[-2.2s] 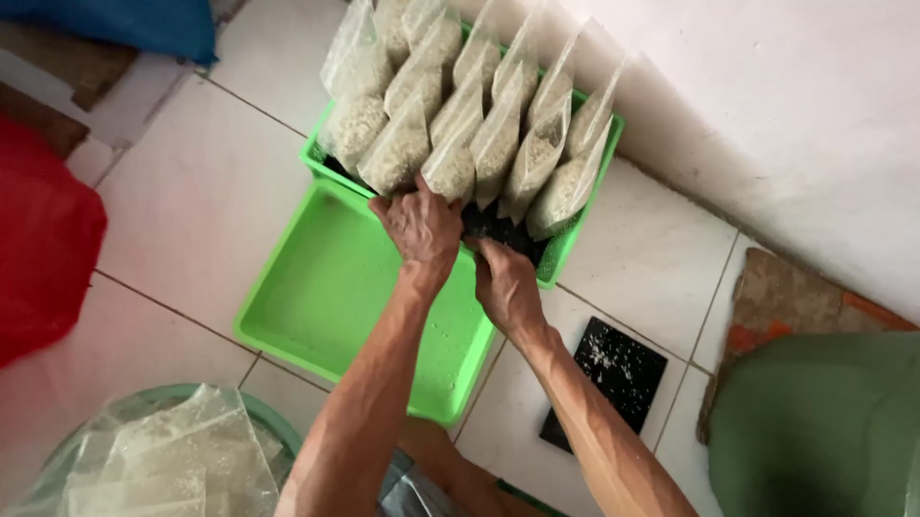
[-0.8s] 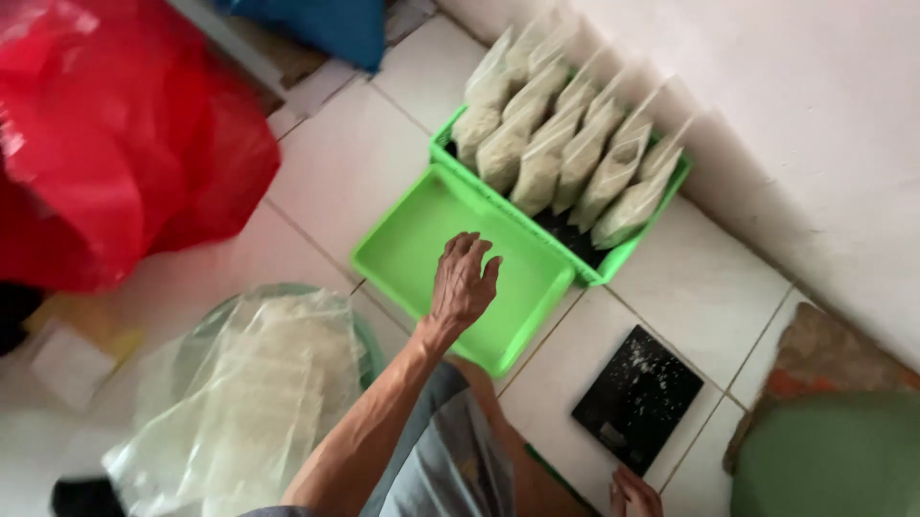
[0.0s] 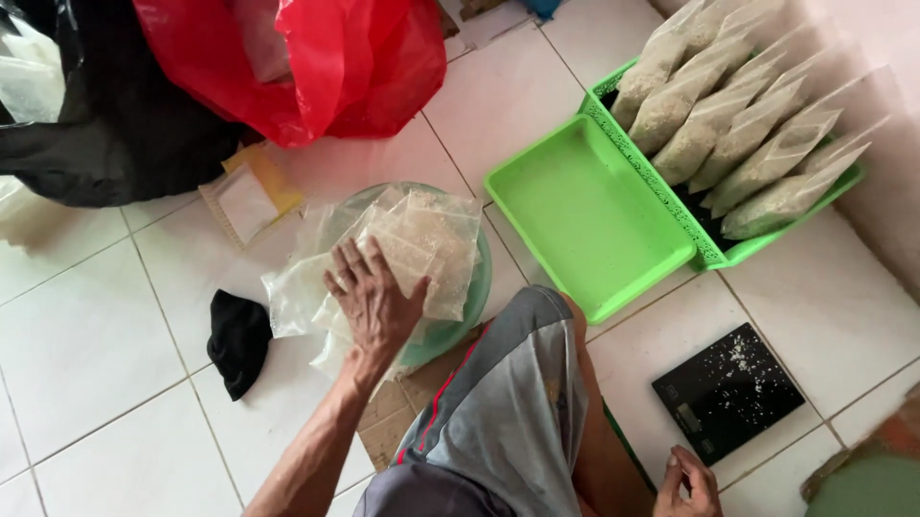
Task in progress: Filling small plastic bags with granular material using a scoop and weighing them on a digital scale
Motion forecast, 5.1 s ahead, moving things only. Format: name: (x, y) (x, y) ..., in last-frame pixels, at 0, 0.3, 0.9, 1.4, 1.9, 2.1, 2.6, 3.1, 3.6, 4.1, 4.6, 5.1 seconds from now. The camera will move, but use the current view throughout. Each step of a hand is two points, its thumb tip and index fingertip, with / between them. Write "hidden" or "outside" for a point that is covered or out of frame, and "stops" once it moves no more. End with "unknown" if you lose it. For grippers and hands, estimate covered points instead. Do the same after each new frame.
small clear plastic bag: hidden hidden (390, 238) (623, 314) outside outside outside outside outside outside outside outside
left hand: (428, 280)/(367, 238) (433, 281)/(374, 227) (420, 266)/(359, 207) (605, 360)/(612, 261) outside outside outside outside outside outside outside outside
right hand: (676, 461)/(675, 457) (673, 461)/(673, 459) (673, 465)/(675, 460) (704, 488)/(712, 472) outside outside unknown

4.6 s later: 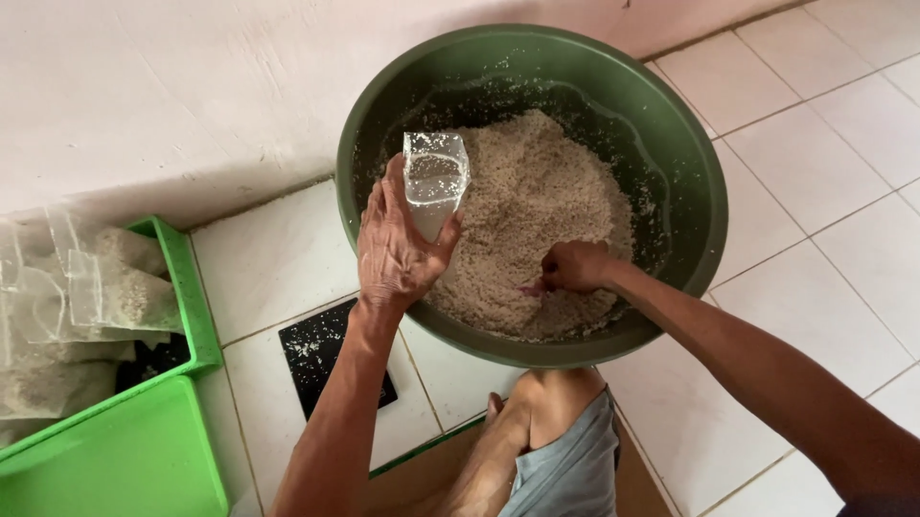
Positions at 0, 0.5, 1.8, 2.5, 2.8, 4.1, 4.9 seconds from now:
small clear plastic bag: (434, 181) (459, 197) (461, 197) (463, 192) stops
magenta plastic scoop: (535, 286) (558, 241) (517, 141) (526, 140) (525, 137) (531, 301) (603, 194)
left hand: (467, 212)/(404, 152) (477, 238)/(428, 157) (475, 234)/(429, 171) (475, 235)/(431, 173) (479, 230)/(427, 178) (474, 224)/(426, 172) (479, 227)/(425, 171)
right hand: (539, 279)/(549, 282) (591, 231)/(594, 243) (555, 136)/(572, 132) (580, 145)/(579, 134) (571, 147)/(574, 138) (577, 278)/(564, 272) (640, 198)/(640, 199)

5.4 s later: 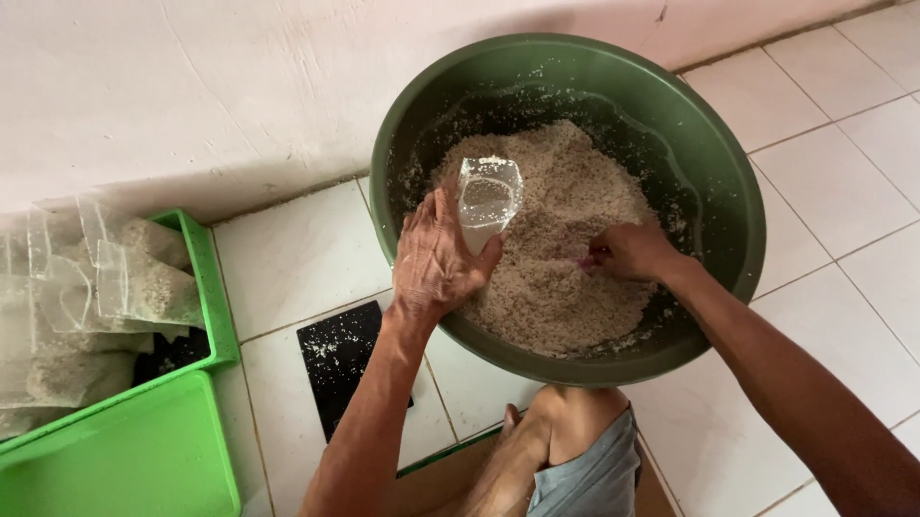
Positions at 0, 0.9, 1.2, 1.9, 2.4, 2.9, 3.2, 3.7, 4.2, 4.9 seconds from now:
small clear plastic bag: (487, 200) (491, 199) (492, 209) (492, 202) (489, 204) (481, 202) (492, 173) (483, 169) (469, 140) (474, 143)
magenta plastic scoop: (585, 260) (578, 136) (523, 156) (509, 180) (506, 130) (439, 156) (440, 77) (462, 66) (577, 169) (521, 234)
left hand: (506, 235)/(456, 171) (503, 238)/(460, 170) (506, 238)/(458, 173) (507, 237)/(455, 187) (506, 235)/(453, 185) (518, 235)/(456, 172) (554, 238)/(468, 128) (517, 222)/(458, 175) (523, 201)/(447, 147) (519, 210)/(446, 158)
right hand: (598, 262)/(596, 256) (658, 108)/(650, 123) (584, 109)/(584, 123) (561, 176)/(559, 160) (561, 165)/(559, 171) (508, 192)/(505, 192) (512, 138)/(513, 139) (537, 132)/(542, 129) (627, 183)/(628, 187) (527, 236)/(520, 238)

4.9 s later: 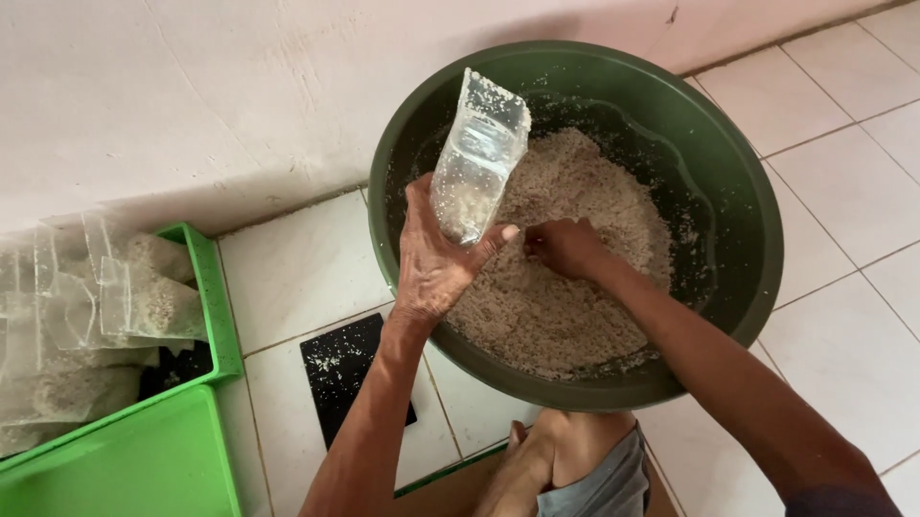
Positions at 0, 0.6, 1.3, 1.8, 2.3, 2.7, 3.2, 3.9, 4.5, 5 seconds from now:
small clear plastic bag: (477, 161) (514, 181) (532, 199) (521, 199) (516, 192) (501, 178) (504, 178) (519, 185) (532, 190) (520, 187)
magenta plastic scoop: (529, 246) (618, 216) (562, 187) (541, 175) (598, 119) (615, 194) (557, 264) (609, 234) (582, 161) (576, 138)
left hand: (523, 228)/(450, 175) (538, 250)/(477, 179) (540, 261)/(487, 186) (529, 257)/(488, 204) (528, 258)/(486, 203) (511, 250)/(482, 193) (533, 218)/(485, 176) (535, 236)/(487, 185) (533, 250)/(491, 196) (525, 242)/(486, 202)
right hand: (535, 248)/(528, 250) (671, 207)/(661, 208) (617, 141)/(610, 158) (596, 147)/(595, 144) (653, 90)/(669, 84) (670, 183)/(669, 189) (588, 263)/(588, 258) (655, 219)/(655, 224) (640, 123)/(645, 135) (647, 115)/(647, 113)

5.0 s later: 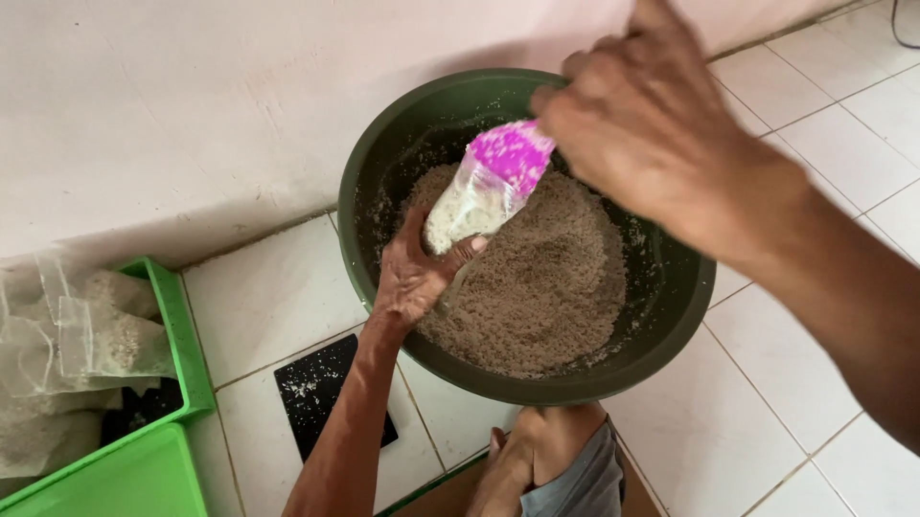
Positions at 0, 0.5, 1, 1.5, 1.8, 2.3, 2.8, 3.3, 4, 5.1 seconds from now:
small clear plastic bag: (476, 200) (483, 207) (487, 213) (496, 229) (497, 225) (482, 216) (514, 268) (519, 277) (519, 275) (531, 270)
magenta plastic scoop: (515, 152) (595, 235) (572, 318) stops
left hand: (483, 251)/(445, 215) (489, 253)/(454, 224) (498, 245)/(462, 242) (507, 262)/(467, 253) (508, 263)/(465, 251) (507, 261)/(463, 239) (444, 233)/(453, 240) (444, 227)/(442, 212) (443, 231)/(445, 207) (473, 249)/(447, 211)
right hand: (579, 130)/(579, 128) (646, 221)/(651, 236) (569, 249)/(587, 254) (554, 259)/(563, 255) (545, 251)/(570, 204) (517, 225)/(522, 219) (547, 249)/(545, 250) (552, 262)/(546, 266) (552, 260)/(541, 265) (562, 260)/(557, 262)

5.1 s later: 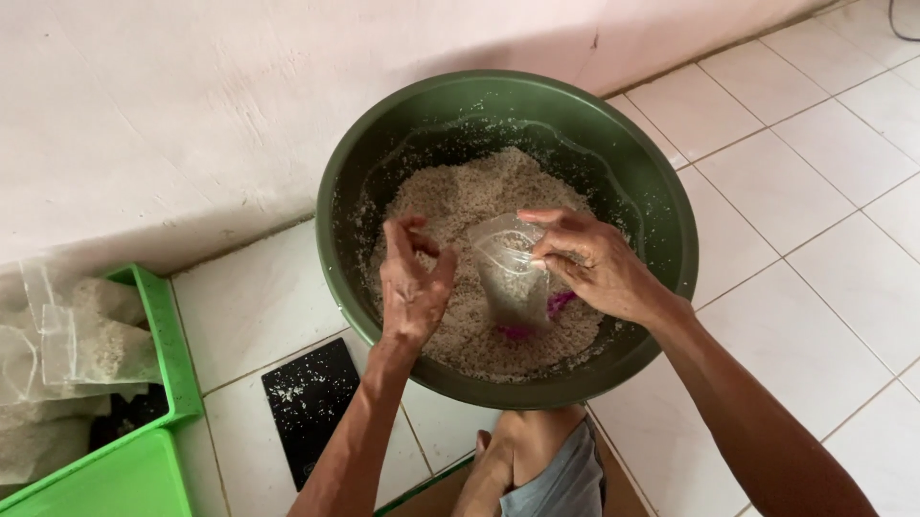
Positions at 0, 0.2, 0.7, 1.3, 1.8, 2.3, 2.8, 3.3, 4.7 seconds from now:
small clear plastic bag: (512, 270) (513, 269) (515, 268) (527, 243) (530, 256) (530, 250) (505, 222) (481, 209) (535, 241)
left hand: (455, 250)/(429, 213) (466, 258)/(439, 199) (464, 253)/(443, 215) (510, 280)/(496, 239) (514, 281)/(497, 240) (543, 280)/(515, 227) (558, 301)/(479, 207) (512, 255)/(451, 214) (477, 234)/(474, 226)
right hand: (542, 260)/(537, 262) (542, 260)/(540, 261) (537, 249)/(544, 256) (536, 230)/(538, 239) (537, 220)/(541, 232) (531, 209)/(533, 217) (539, 201)/(530, 209) (480, 268)/(511, 171) (535, 247)/(557, 201)

